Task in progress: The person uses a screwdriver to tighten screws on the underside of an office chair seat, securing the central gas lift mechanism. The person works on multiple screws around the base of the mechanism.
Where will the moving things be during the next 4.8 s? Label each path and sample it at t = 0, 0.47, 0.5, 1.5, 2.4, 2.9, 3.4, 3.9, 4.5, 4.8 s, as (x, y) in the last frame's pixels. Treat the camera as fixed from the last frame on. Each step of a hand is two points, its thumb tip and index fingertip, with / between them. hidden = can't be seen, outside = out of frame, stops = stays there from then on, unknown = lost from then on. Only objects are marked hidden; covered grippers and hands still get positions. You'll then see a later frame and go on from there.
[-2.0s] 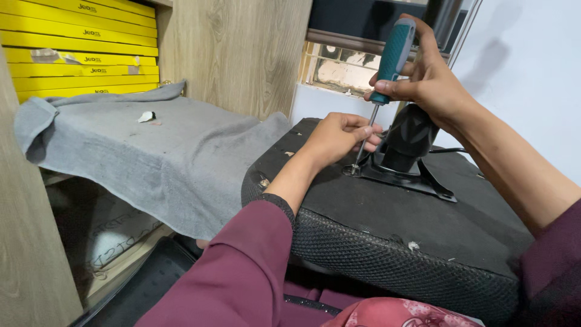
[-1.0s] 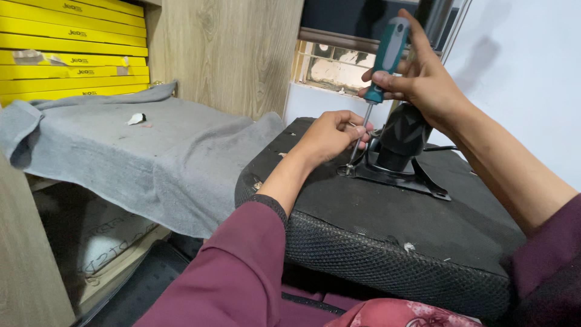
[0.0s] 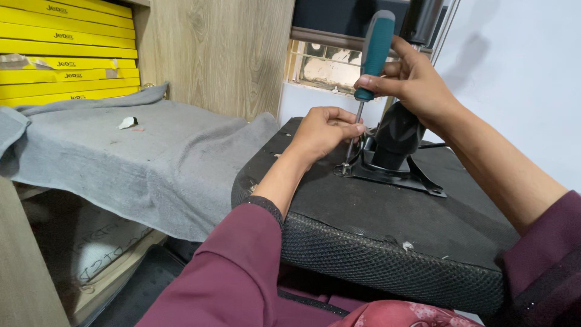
left hand: (362, 128)/(360, 123) (360, 123)/(354, 119) (358, 119)/(356, 115) (352, 120)/(365, 116) (364, 122)/(365, 122) (367, 133)/(347, 130) (366, 126)/(360, 126) (358, 119)/(368, 116) (366, 131)/(347, 128) (360, 116)/(368, 117)
right hand: (364, 84)/(371, 39) (364, 86)/(369, 47) (364, 85)/(369, 47) (364, 83)/(365, 53) (367, 86)/(364, 58) (365, 88)/(365, 51) (361, 84)/(359, 59) (362, 86)/(357, 72) (361, 83)/(356, 61) (363, 82)/(357, 68)

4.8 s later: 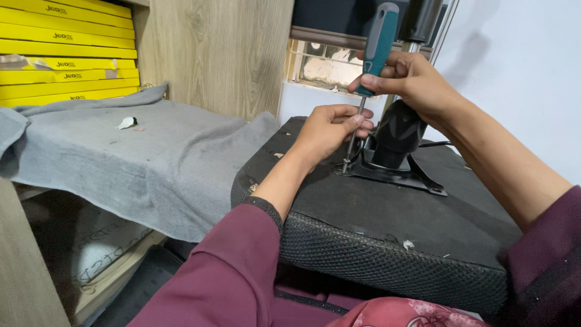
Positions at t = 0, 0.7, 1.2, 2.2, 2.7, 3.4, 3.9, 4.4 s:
left hand: (361, 116)/(369, 117) (363, 119)/(370, 114) (368, 128)/(356, 126) (363, 126)/(354, 126) (365, 129)/(361, 128) (363, 121)/(362, 119) (362, 127)/(357, 125) (365, 131)/(356, 130)
right hand: (364, 82)/(358, 67) (365, 82)/(361, 60) (365, 85)/(361, 66) (365, 82)/(362, 62) (367, 81)/(362, 64) (370, 80)/(363, 56) stops

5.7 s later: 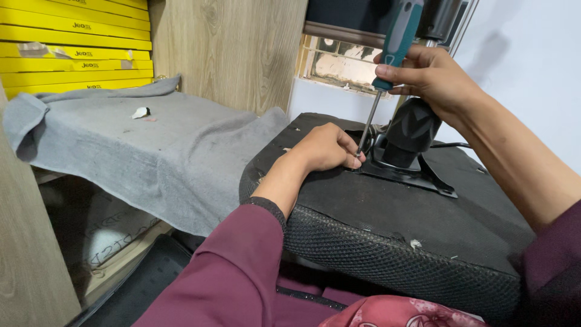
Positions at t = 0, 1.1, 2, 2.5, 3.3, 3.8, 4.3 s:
teal and grey screwdriver: (390, 64) (392, 64) (386, 72) (399, 60) (464, 68) (543, 122) outside
small metal screw: (357, 162) (357, 162) (356, 149) (355, 142) (379, 123) (504, 176) hidden
left hand: (359, 166)/(360, 156) (362, 169)/(355, 158) (354, 169)/(360, 157) (352, 152)/(364, 124) (380, 128)/(383, 102) (492, 181)/(513, 154) (537, 182)/(523, 150)
right hand: (381, 71)/(377, 62) (386, 72)/(382, 62) (388, 80)/(383, 53) (399, 53)/(393, 35) (439, 67)/(435, 50) (513, 119)/(511, 104) (550, 193)/(547, 166)

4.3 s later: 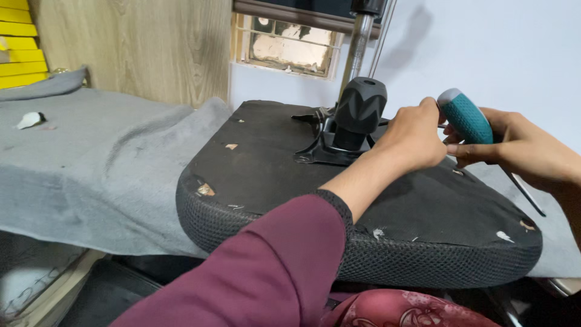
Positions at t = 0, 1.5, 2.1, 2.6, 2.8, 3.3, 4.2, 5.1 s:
teal and grey screwdriver: (483, 141) (518, 172) (494, 152) (420, 152) (413, 151) (385, 140) (326, 131) (487, 85)
black gas lift mechanism with mounting plate: (358, 113) (358, 113) (358, 113) (365, 106) (364, 105) (334, 98) (281, 89) (286, 98)
left hand: (444, 144)/(432, 116) (492, 216)/(452, 177) (421, 109)/(444, 78) (384, 132)/(334, 92) (383, 130)/(350, 103) (354, 115)/(323, 95) (302, 104)/(261, 79) (365, 131)/(378, 109)
right hand: (454, 152)/(450, 128) (499, 187)/(510, 186) (468, 173)/(477, 166) (399, 179)/(401, 157) (386, 175)/(390, 157) (365, 163)/(378, 153) (304, 151)/(320, 136) (483, 75)/(487, 70)

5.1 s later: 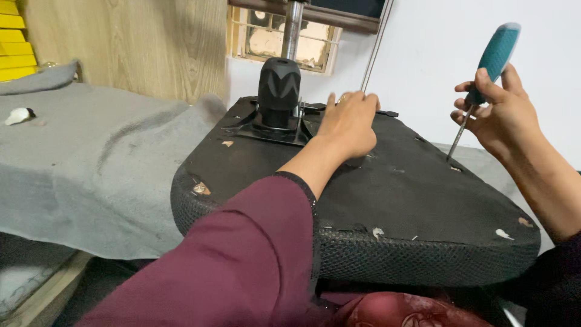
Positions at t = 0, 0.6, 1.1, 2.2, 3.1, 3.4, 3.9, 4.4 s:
teal and grey screwdriver: (483, 84) (500, 86) (500, 87) (500, 88) (494, 88) (502, 87) (491, 88) (497, 89)
left hand: (361, 128)/(374, 106) (454, 161)/(458, 162) (475, 154)/(471, 152) (482, 154)/(476, 153) (482, 156)/(473, 154) (488, 155)/(475, 156) (479, 153)/(471, 158) (476, 150)/(470, 150)
right hand: (479, 73)/(483, 68) (507, 72)/(498, 62) (502, 79)/(489, 72) (503, 102)/(490, 106) (496, 109)/(482, 115) (489, 109)/(484, 118) (481, 110)/(473, 118) (491, 112)/(478, 115)

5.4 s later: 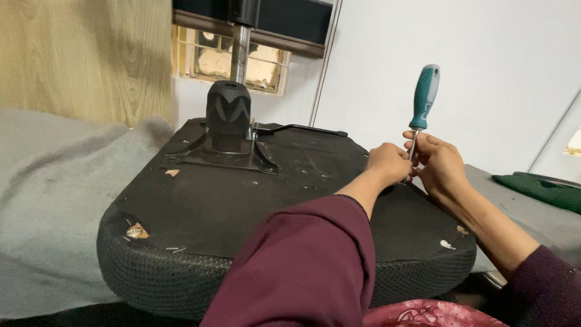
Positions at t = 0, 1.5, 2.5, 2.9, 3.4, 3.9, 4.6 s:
left hand: (411, 164)/(412, 169) (416, 169)/(411, 173) (408, 171)/(402, 168) (406, 181)/(405, 176) (402, 182)/(401, 172) (413, 173)/(406, 168) (414, 159)/(412, 171)
right hand: (420, 135)/(407, 135) (424, 135)/(412, 137) (406, 137)/(405, 140) (415, 135)/(404, 139) (408, 137)/(408, 138) (424, 135)/(413, 137) (423, 132)/(411, 132)

